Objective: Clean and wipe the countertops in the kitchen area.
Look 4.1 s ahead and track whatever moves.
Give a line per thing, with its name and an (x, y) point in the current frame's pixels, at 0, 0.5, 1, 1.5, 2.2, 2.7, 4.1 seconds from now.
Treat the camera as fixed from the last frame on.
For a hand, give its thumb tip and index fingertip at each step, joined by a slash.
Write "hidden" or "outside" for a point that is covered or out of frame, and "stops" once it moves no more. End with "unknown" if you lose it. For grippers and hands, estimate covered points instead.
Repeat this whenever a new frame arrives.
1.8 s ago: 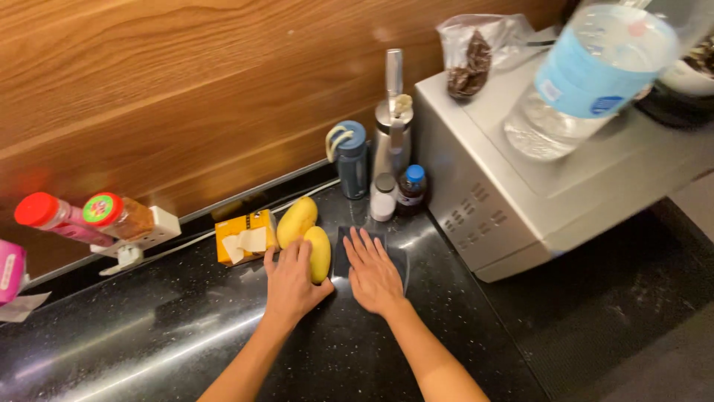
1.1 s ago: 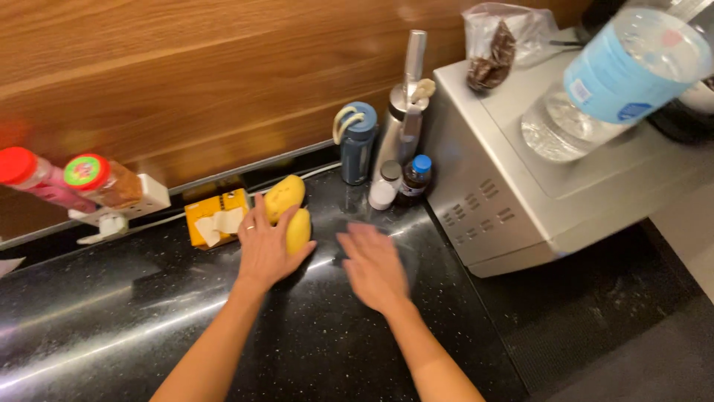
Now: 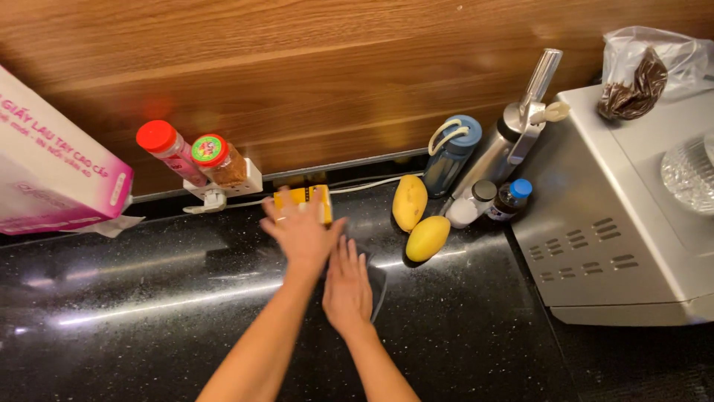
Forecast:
dark grey cleaning cloth: (363, 285) (322, 240) (326, 233) (186, 254) (228, 291) (309, 243) (535, 382)
orange tissue pack: (302, 204) (189, 327) (122, 350) (153, 338) (184, 302) (201, 291) (345, 226)
left hand: (343, 222)/(317, 187) (201, 340)/(170, 313) (124, 360)/(91, 335) (144, 354)/(113, 322) (179, 319)/(154, 286) (207, 305)/(166, 268) (379, 243)/(342, 206)
right hand: (332, 274)/(337, 241) (299, 230)/(314, 205) (297, 238)/(303, 212) (164, 265)/(159, 241) (189, 317)/(186, 276) (289, 244)/(305, 215) (502, 353)/(531, 333)

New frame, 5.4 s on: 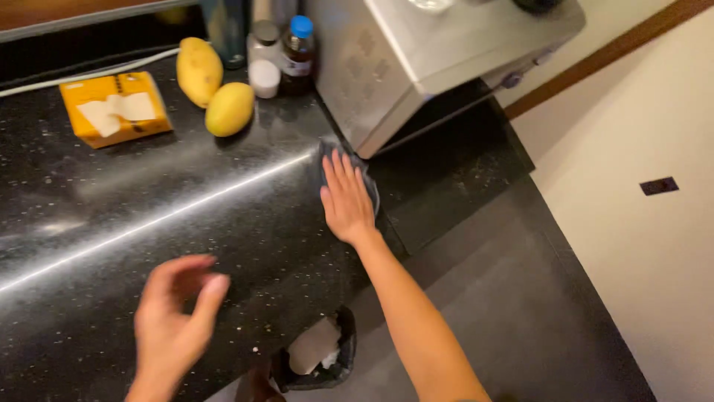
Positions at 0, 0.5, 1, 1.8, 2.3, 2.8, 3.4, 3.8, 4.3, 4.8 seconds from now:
dark grey cleaning cloth: (348, 181) (403, 237) (371, 213) (406, 267) outside outside hidden hidden hidden hidden
left hand: (221, 281)/(204, 260) (331, 366)/(317, 341) (339, 356)/(320, 343) (452, 271)/(431, 261) outside outside unknown
right hand: (324, 190)/(328, 158) (387, 258)/(394, 227) (346, 234)/(341, 199) (414, 313)/(389, 293) outside outside unknown

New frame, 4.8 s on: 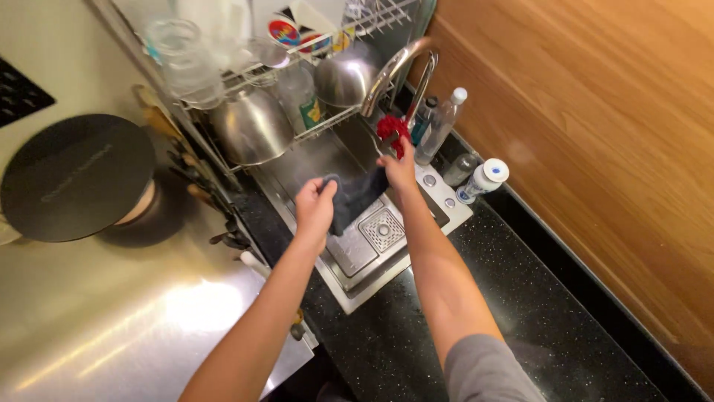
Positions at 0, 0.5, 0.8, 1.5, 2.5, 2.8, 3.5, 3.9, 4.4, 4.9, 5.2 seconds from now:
dark grey cleaning cloth: (355, 197) (354, 187) (353, 188) (347, 196) (357, 189) (360, 181) (357, 183) (355, 206) (349, 213) (352, 204) (338, 206)
left hand: (333, 182)/(335, 182) (341, 163)/(342, 166) (346, 162)/(345, 165) (334, 183)/(340, 185) (338, 174)/(341, 188) (335, 171)/(340, 186) (340, 168)/(342, 184) (359, 185)/(361, 196) (346, 190)/(353, 201) (334, 198)/(350, 205) (337, 192)/(354, 203)
right hand: (384, 156)/(402, 135) (370, 158)/(391, 137) (364, 167)/(388, 153) (342, 192)/(346, 186) (395, 161)/(376, 158) (389, 153)/(388, 156) (394, 153)/(381, 156) (363, 191)/(336, 206) (357, 181)/(356, 192) (364, 172)/(365, 189) (343, 175)/(342, 192)

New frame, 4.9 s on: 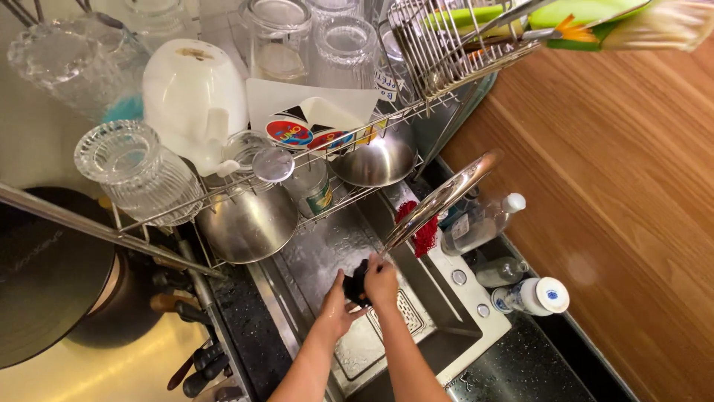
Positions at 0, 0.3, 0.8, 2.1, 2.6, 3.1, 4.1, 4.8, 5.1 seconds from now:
dark grey cleaning cloth: (357, 284) (340, 285) (355, 284) (352, 283) (351, 272) (360, 289) (339, 262) (358, 264) (365, 273)
left hand: (338, 272)/(355, 281) (342, 260)/(360, 274) (340, 270)/(351, 284) (343, 273)/(350, 279) (349, 254)/(355, 278) (350, 262)/(365, 279) (327, 235)/(334, 256) (348, 247)/(348, 270) (355, 272)/(364, 288)
right hand: (375, 250)/(374, 267) (349, 261)/(346, 276) (371, 252)/(378, 269) (368, 264)/(370, 273) (358, 268)/(351, 288) (370, 254)/(368, 273) (339, 254)/(341, 271) (348, 259)/(349, 273) (360, 232)/(373, 242)

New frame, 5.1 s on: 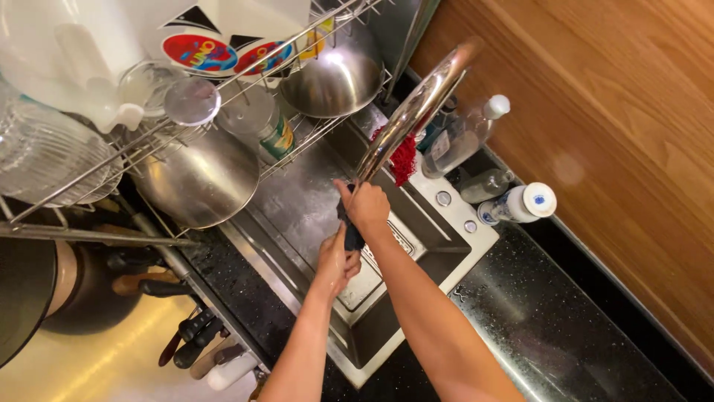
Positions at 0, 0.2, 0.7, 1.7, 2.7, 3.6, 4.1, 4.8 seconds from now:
dark grey cleaning cloth: (351, 223) (340, 213) (351, 234) (339, 227) (351, 239) (343, 218) (342, 225) (346, 264)
left hand: (341, 224)/(353, 239) (318, 214)/(341, 220) (345, 206)/(355, 226) (331, 208)/(340, 224) (334, 227)/(353, 234) (336, 183)/(341, 183) (371, 143)/(388, 151) (339, 281)/(341, 239)
right hand: (339, 180)/(355, 189) (324, 213)/(339, 214) (353, 198)/(356, 208) (347, 207)/(345, 233) (344, 194)/(354, 201) (330, 220)/(339, 220) (342, 234)/(343, 226) (344, 283)/(356, 245)

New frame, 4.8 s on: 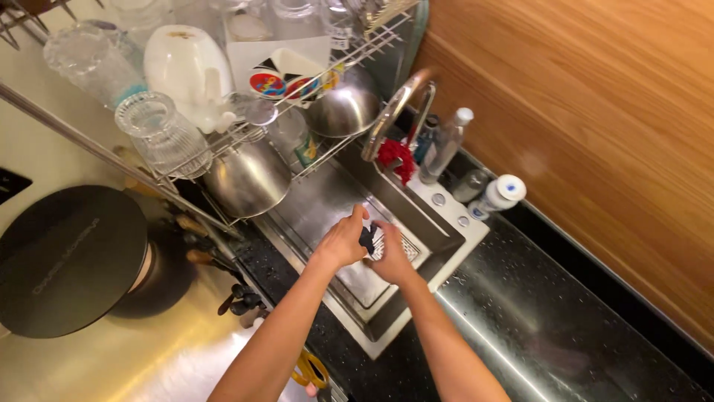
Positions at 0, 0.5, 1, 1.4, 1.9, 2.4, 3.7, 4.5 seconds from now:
dark grey cleaning cloth: (368, 238) (372, 246) (370, 237) (368, 245) (362, 253) (380, 245) (374, 260) (383, 269)
left hand: (364, 249)/(364, 217) (371, 257)/(363, 221) (368, 230)/(356, 214) (362, 262)/(384, 243) (357, 261)/(356, 254) (353, 258)/(378, 232) (379, 279)/(370, 272) (380, 269)/(372, 267)
right hand: (367, 256)/(375, 224) (343, 276)/(370, 222) (360, 244)/(363, 251) (355, 274)/(377, 262) (370, 261)/(371, 257) (371, 272)/(381, 255) (376, 250)/(378, 250) (375, 288)/(386, 275)

